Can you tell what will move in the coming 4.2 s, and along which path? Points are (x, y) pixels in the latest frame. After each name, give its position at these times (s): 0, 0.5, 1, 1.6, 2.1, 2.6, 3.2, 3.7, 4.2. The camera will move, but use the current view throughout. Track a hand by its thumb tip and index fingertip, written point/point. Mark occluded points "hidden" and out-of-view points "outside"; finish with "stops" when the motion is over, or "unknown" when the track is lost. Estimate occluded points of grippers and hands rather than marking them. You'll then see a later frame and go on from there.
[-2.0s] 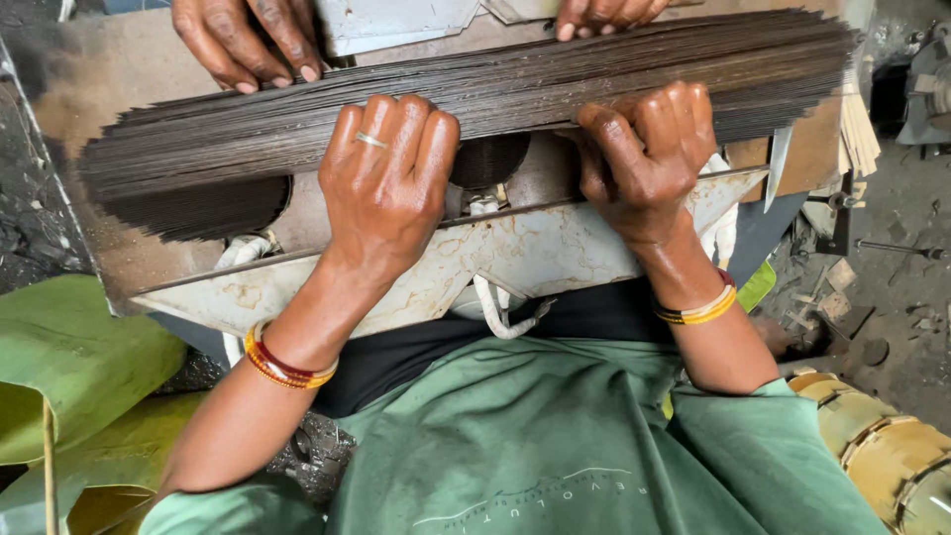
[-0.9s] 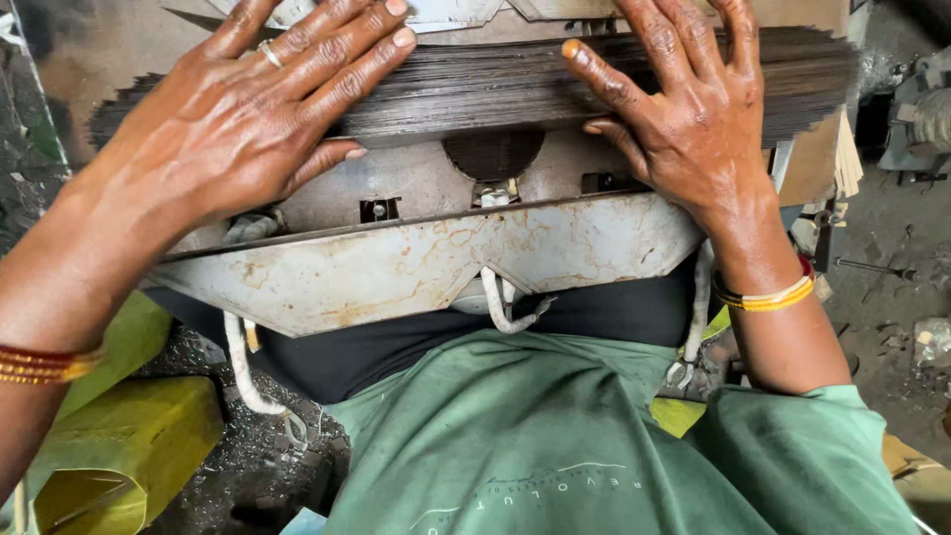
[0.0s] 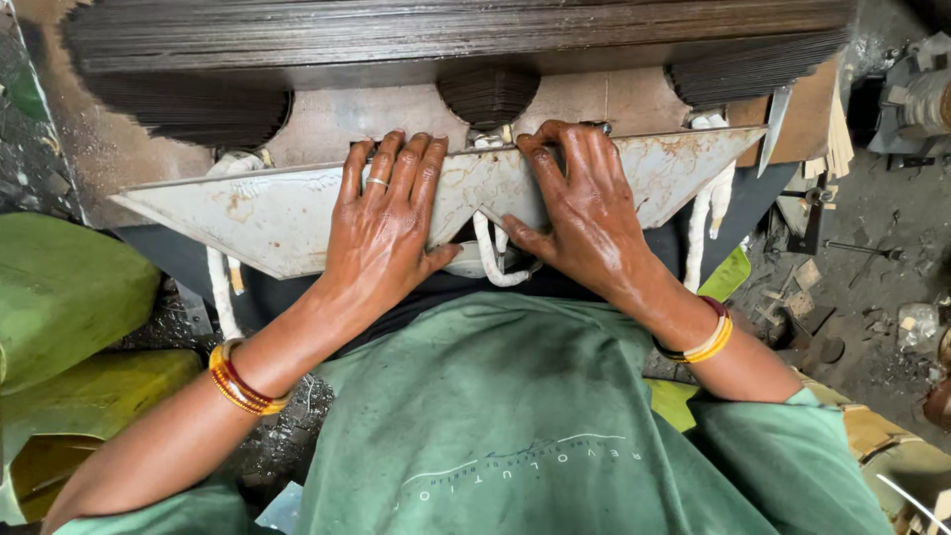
rust-speckled notched steel sheet: (475, 181) (476, 181) (491, 195) (561, 67) (507, 59) (492, 61) hidden hidden hidden
left hand: (452, 257)/(437, 144) (449, 252)/(437, 140) (367, 198)/(422, 173) (500, 47)/(585, 13) (465, 55)/(472, 56) (460, 53)/(457, 46) (450, 89)/outside (460, 216)/(460, 116) (452, 254)/(428, 152)
right hand: (507, 225)/(525, 149) (504, 222)/(511, 137) (612, 193)/(613, 151) (856, 107)/(850, 86) (861, 56)/(864, 22) (830, 43)/(822, 5) (624, 132)/(608, 9) (512, 233)/(523, 127) (508, 231)/(511, 140)

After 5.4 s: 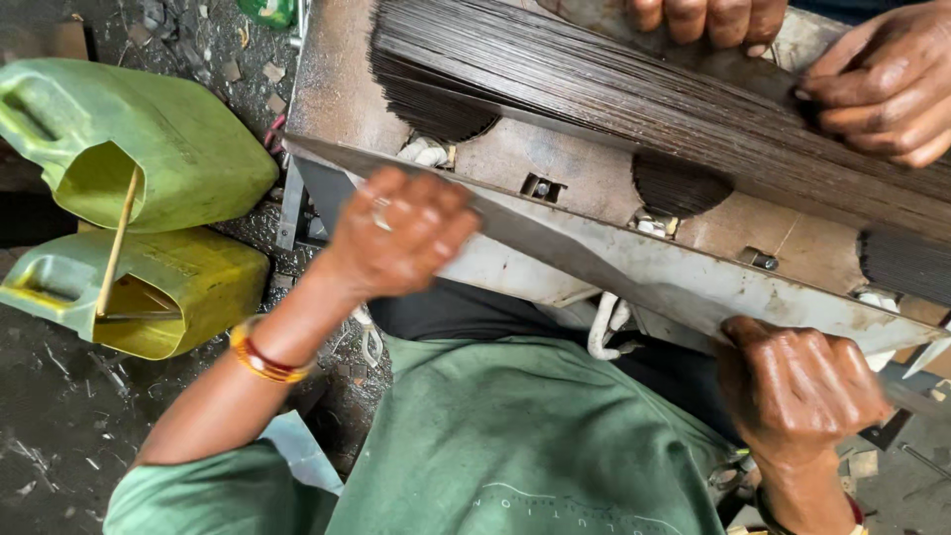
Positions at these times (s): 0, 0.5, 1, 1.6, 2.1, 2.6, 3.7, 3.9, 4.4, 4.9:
light grey notched steel sheet: (587, 265) (615, 142) (624, 131) (608, 215) (603, 168) (642, 151) (682, 163) (710, 170) (704, 165) hidden
left hand: (464, 219)/(473, 210) (333, 53)/(345, 33) (338, 34)/(334, 28) (427, 167)/(414, 176) (391, 80)/(378, 80) (355, 59)/(351, 43) (539, 141)/(528, 78) (672, 170)/(666, 146) (625, 133)/(686, 99) (592, 149)/(702, 85)
right hand: (735, 321)/(740, 327) (751, 240)/(773, 239) (772, 222)/(790, 218) (814, 324)/(809, 287) (779, 266)/(796, 267) (795, 245)/(820, 243) (777, 209)/(828, 207) (772, 201)/(818, 204) (761, 206)/(850, 162) (786, 226)/(879, 138)

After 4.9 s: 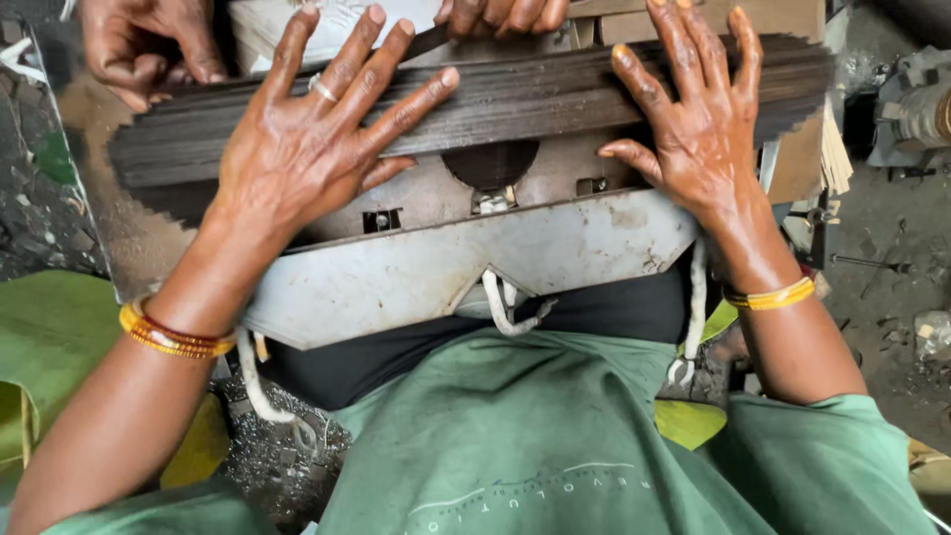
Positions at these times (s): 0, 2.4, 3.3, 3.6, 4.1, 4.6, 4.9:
light grey notched steel sheet: (487, 245) (524, 138) (492, 139) hidden hidden hidden hidden
left hand: (407, 165)/(449, 75) (469, 145)/(485, 132) (474, 140)/(466, 138) (460, 152)/(454, 72) (422, 179)/(451, 70) (466, 264)/(466, 176) (466, 298)/(443, 211)

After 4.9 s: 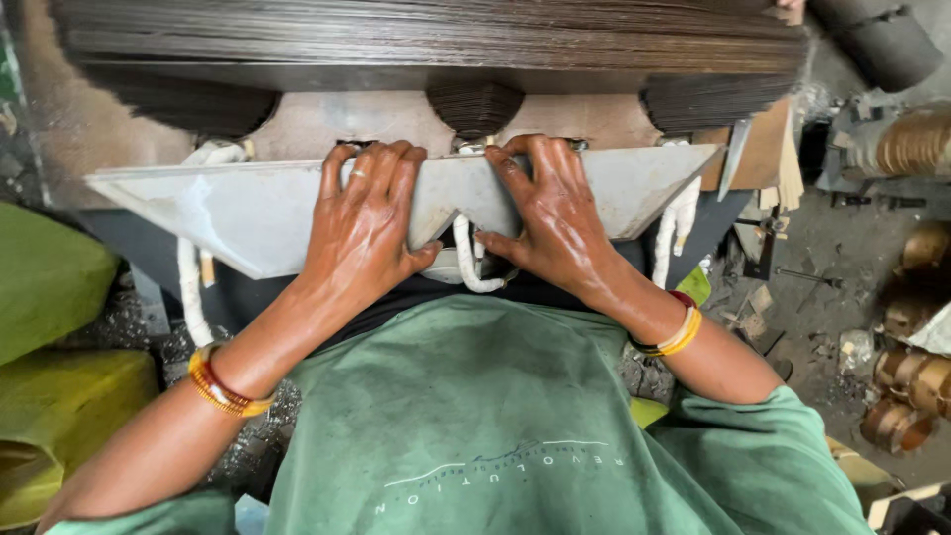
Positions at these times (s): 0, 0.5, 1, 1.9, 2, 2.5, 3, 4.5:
grey notched steel sheet: (461, 184) (458, 186) (441, 193) (377, 67) (414, 66) (489, 70) (492, 72) hidden
left hand: (435, 249)/(422, 150) (437, 251)/(423, 154) (383, 230)/(398, 213) (8, 90)/outside (40, 107)/outside (408, 91)/(401, 40) (444, 59)/(438, 57) (433, 257)/(416, 150)
right hand: (484, 238)/(492, 148) (494, 239)/(494, 150) (561, 210)/(578, 207) (575, 108)/(591, 82) (578, 98)/(604, 79) (577, 91)/(586, 68) (554, 87)/(578, 62) (477, 232)/(495, 153)

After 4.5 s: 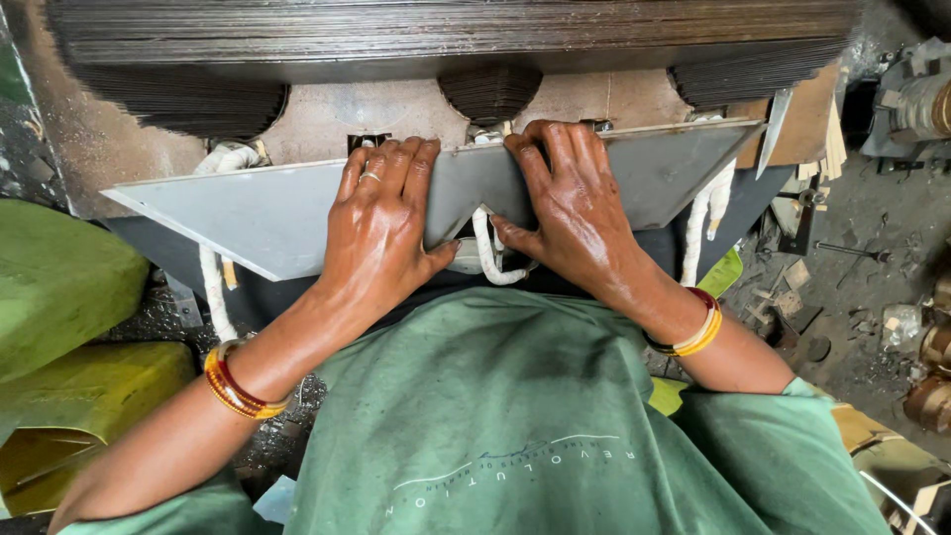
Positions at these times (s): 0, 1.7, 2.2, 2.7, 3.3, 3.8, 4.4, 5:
dark grey notched steel sheet: (475, 175) (536, 52) (488, 65) hidden hidden hidden hidden hidden
tarnished notched steel sheet: hidden (475, 191) (475, 191) (475, 191) (472, 181) (477, 223) (406, 157) (401, 67)
left hand: (450, 250)/(429, 141) (468, 52)/(489, 32) (453, 63)/(460, 39) (436, 116)/outside (451, 250)/(423, 147) (443, 218)/(491, 179) (121, 161)/(96, 149) (31, 109)/(3, 84)

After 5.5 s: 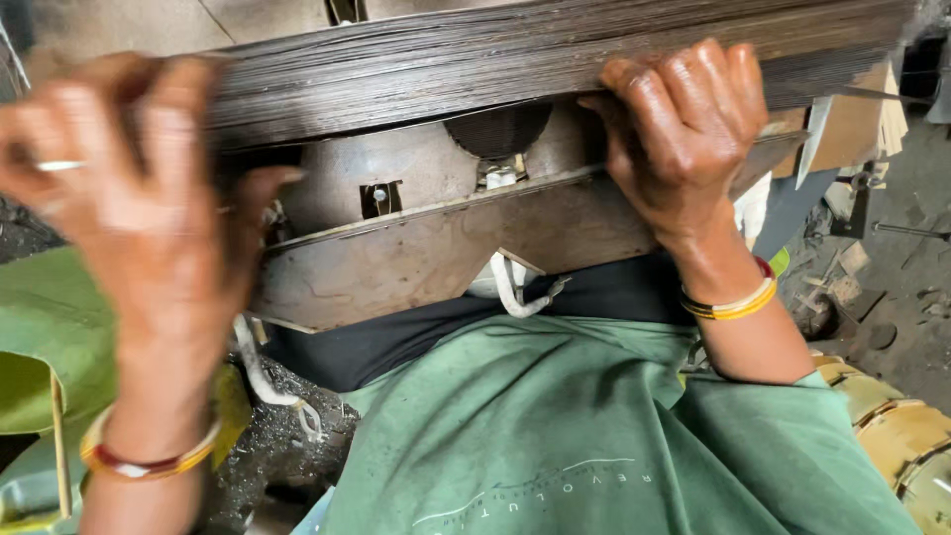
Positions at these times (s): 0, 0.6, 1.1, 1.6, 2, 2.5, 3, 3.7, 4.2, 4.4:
tarnished notched steel sheet: (483, 108) (518, 117) (511, 97) (504, 117) (519, 119) (510, 120) (505, 118) (507, 107) (488, 105) hidden
knife with black handle: (816, 131) (816, 131) (849, 117) (885, 103) (726, 195) (683, 167) (634, 214) (722, 195) (642, 22) (651, 22)
left hand: (286, 168)/(205, 97) (457, 111)/(456, 119) (464, 100)/(452, 94) (445, 125)/(447, 114) (448, 124)/(459, 99) (449, 118)/(458, 100) (453, 131)/(450, 109) (465, 118)/(457, 91) (377, 126)/(389, 36) (319, 145)/(339, 8)
right hand: (615, 97)/(624, 82) (608, 110)/(598, 100) (901, 16)/outside (871, 122)/(903, 100) (687, 184)/(720, 187) (631, 139)/(656, 152) (619, 174)/(610, 202) (686, 163)/(725, 163) (622, 87)/outside (642, 109)/outside

